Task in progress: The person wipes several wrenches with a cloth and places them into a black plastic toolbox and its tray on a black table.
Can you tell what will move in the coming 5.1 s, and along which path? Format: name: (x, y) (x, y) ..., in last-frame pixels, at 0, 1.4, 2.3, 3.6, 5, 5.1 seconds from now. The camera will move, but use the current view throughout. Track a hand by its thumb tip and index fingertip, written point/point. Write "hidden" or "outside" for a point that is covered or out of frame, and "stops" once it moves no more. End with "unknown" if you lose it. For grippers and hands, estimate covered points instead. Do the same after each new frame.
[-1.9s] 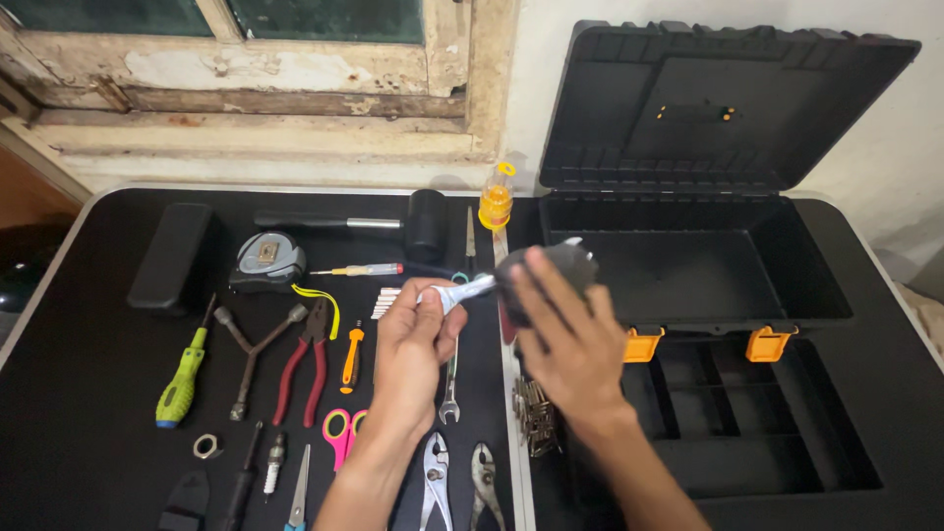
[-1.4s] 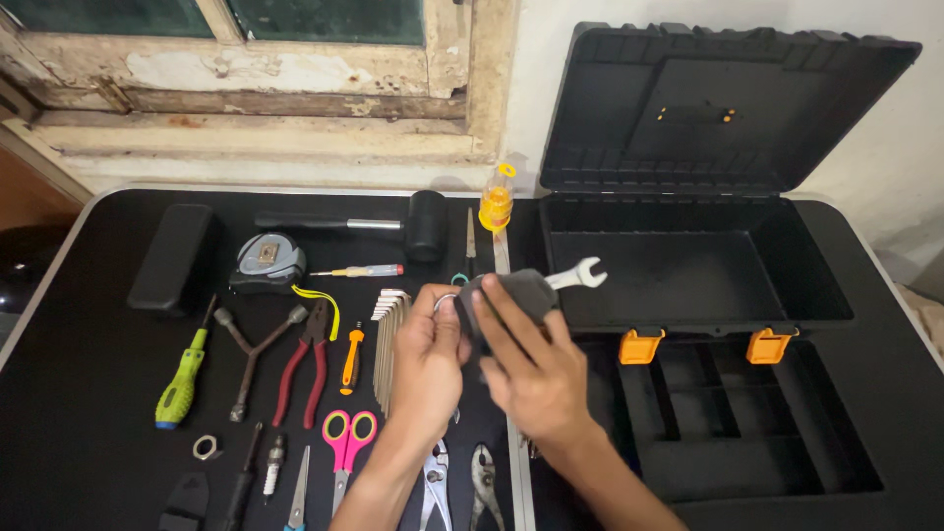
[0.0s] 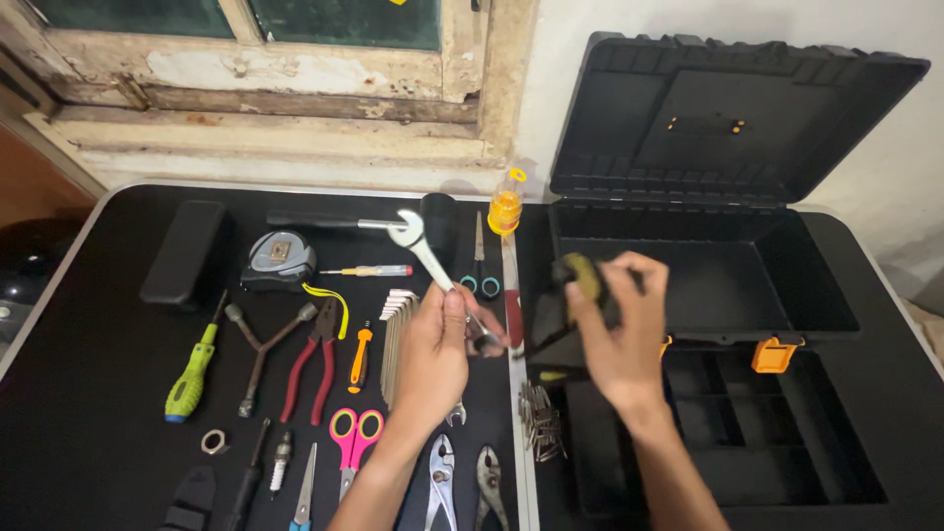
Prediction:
silver open-end wrench: (443, 280) (495, 315) (476, 333) (472, 336) (535, 314) (535, 315)
dark gray and yellow cloth: (568, 313) (547, 286) (512, 308) (512, 311) (571, 337) (570, 340)
left hand: (453, 291)/(476, 312) (450, 289)/(486, 329) (433, 288)/(468, 335) (463, 291)/(470, 335) (504, 326)/(507, 356) (503, 326)/(508, 350)
right hand: (575, 287)/(594, 265) (540, 310)/(540, 265) (495, 354)/(496, 305) (502, 359)/(497, 311) (590, 287)/(588, 271) (587, 292)/(588, 270)

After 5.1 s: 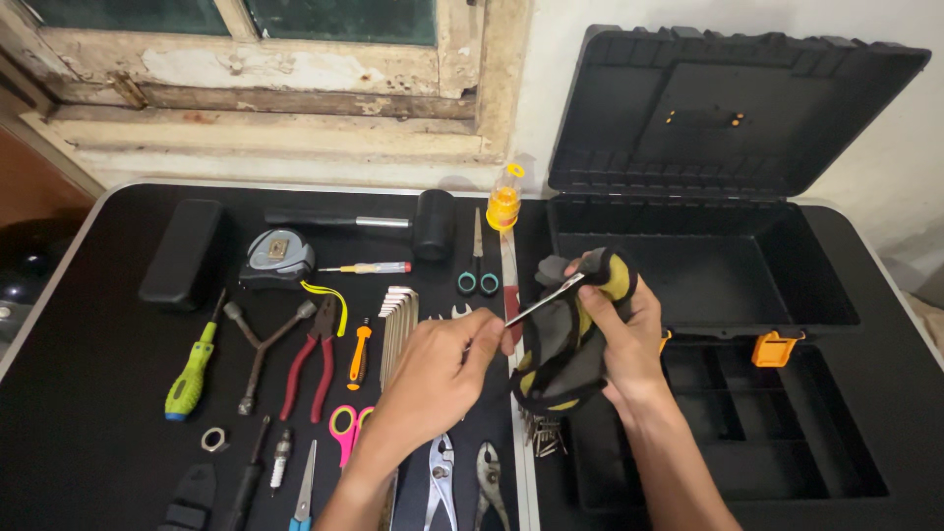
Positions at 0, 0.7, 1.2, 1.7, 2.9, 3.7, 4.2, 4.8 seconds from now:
silver open-end wrench: (531, 310) (527, 299) (535, 312) (503, 308) (505, 309) (506, 308) (543, 271) (543, 274)
dark gray and yellow cloth: (568, 335) (608, 301) (577, 323) (600, 280) (547, 307) (541, 286) (508, 311) (507, 309)
left hand: (499, 321)/(504, 346) (504, 319)/(503, 327) (518, 338)/(513, 328) (499, 317)/(502, 316) (494, 317)/(500, 313) (495, 317)/(504, 305) (477, 309)/(489, 321) (478, 306)/(490, 317)
right hand: (584, 287)/(585, 264) (648, 258)/(643, 233) (602, 266)/(590, 262) (617, 277)/(654, 224) (568, 287)/(578, 269) (550, 300)/(544, 255) (518, 333)/(514, 289) (514, 335)/(504, 294)

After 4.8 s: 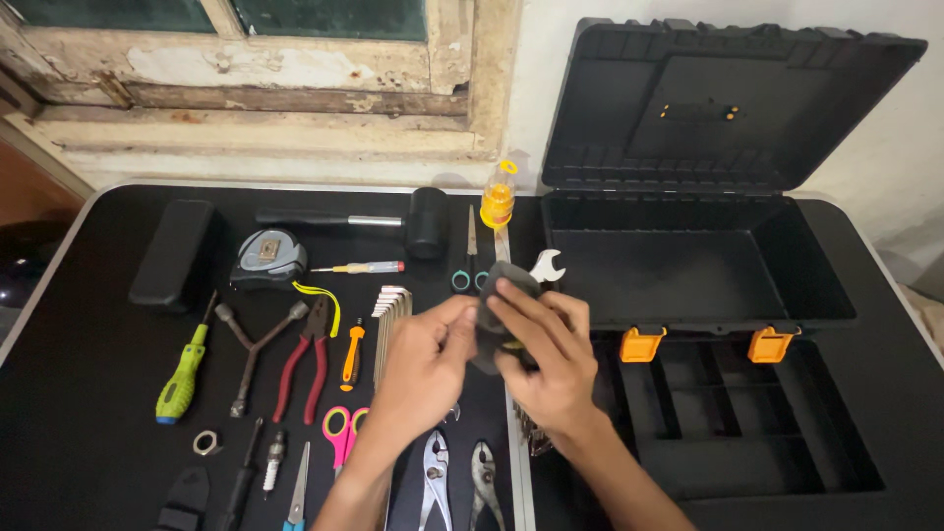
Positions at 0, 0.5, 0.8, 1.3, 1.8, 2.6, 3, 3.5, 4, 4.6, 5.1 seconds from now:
silver open-end wrench: (540, 274) (495, 311) (501, 320) (503, 304) (476, 294) (467, 299) (470, 299) (457, 274) (507, 273) (485, 332) (478, 315)
dark gray and yellow cloth: (504, 310) (562, 311) (587, 303) (559, 327) (539, 337) (563, 305) (520, 362) (536, 342) (507, 315) (514, 303) (527, 282)
left hand: (475, 307)/(487, 318) (467, 319)/(482, 321) (476, 321)/(486, 328) (482, 310)/(450, 275) (463, 290)/(433, 275) (457, 289)/(448, 274) (467, 291)/(462, 261) (465, 293)/(470, 271) (469, 316)/(481, 291) (472, 295)/(501, 315) (422, 284)/(469, 297)
right hand: (512, 335)/(500, 294) (586, 287)/(582, 249) (631, 258)/(615, 239) (564, 280)/(573, 264) (534, 308)/(554, 277) (621, 262)/(589, 244) (499, 336)/(498, 312) (531, 307)/(543, 292) (521, 327)/(527, 281) (528, 328)/(521, 280) (540, 308)/(539, 263)

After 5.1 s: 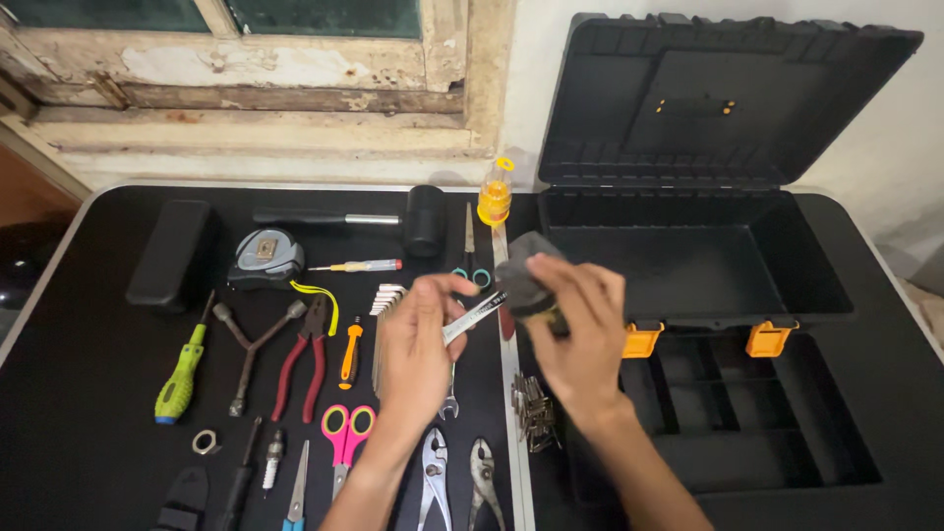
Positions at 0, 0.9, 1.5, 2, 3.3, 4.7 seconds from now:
silver open-end wrench: (479, 313) (514, 309) (546, 295) (537, 245) (539, 306) (549, 282)
dark gray and yellow cloth: (528, 280) (576, 297) (598, 291) (534, 304) (589, 302) (527, 334)
left hand: (423, 282)/(471, 296) (491, 298)/(478, 288) (503, 328)/(511, 337) (492, 324)/(496, 326) (512, 343)/(518, 321) (492, 325)/(489, 325)
right hand: (541, 306)/(540, 262) (587, 263)/(585, 252) (621, 258)/(608, 247) (524, 298)/(504, 295) (603, 263)/(587, 269) (508, 313)/(506, 299)

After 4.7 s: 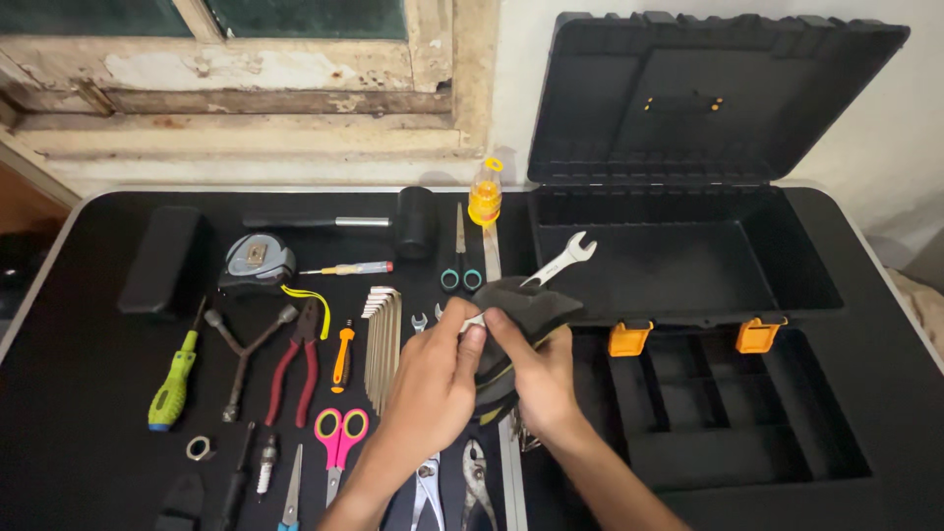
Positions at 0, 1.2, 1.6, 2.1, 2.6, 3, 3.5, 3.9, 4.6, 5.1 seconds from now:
silver open-end wrench: (537, 279) (527, 296) (522, 297) (534, 299) (537, 305) (532, 298) (524, 294) (519, 311) (505, 292) (499, 294)
dark gray and yellow cloth: (516, 332) (558, 322) (550, 322) (583, 306) (588, 302) (590, 302) (603, 289) (574, 329) (543, 288) (547, 278)
left hand: (479, 324)/(478, 324) (478, 318)/(486, 329) (475, 318)/(483, 326) (483, 324)/(484, 334) (507, 335)/(500, 352) (502, 317)/(500, 348) (480, 318)/(475, 333) (482, 322)/(476, 329) (486, 296)/(480, 316) (475, 282)/(481, 320)
right hand: (497, 311)/(495, 297) (569, 277)/(563, 267) (532, 291)/(538, 276) (619, 251)/(603, 251) (582, 258)/(581, 251) (614, 261)/(610, 245) (656, 235)/(613, 233) (561, 286)/(560, 282) (547, 302)/(572, 267) (568, 299)/(556, 246)

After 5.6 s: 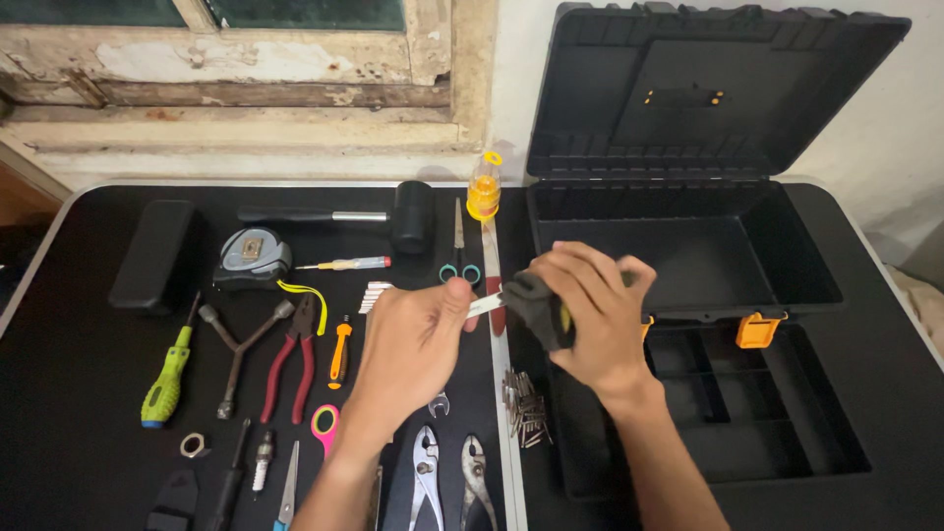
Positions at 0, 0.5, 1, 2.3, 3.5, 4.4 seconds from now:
silver open-end wrench: (488, 302) (529, 272) (510, 265) (523, 295) (560, 272) (517, 287)
dark gray and yellow cloth: (535, 307) (535, 297) (525, 319) (567, 291) (523, 322) (564, 304)
left hand: (464, 278)/(465, 330) (508, 293)/(504, 314) (476, 286)/(471, 274) (491, 311)/(493, 322) (490, 313)/(488, 311) (473, 295)/(477, 320)
right hand: (531, 306)/(535, 269) (569, 279)/(547, 257) (534, 293)/(520, 297) (593, 255)/(570, 244) (513, 288)/(504, 281) (595, 258)/(582, 249)

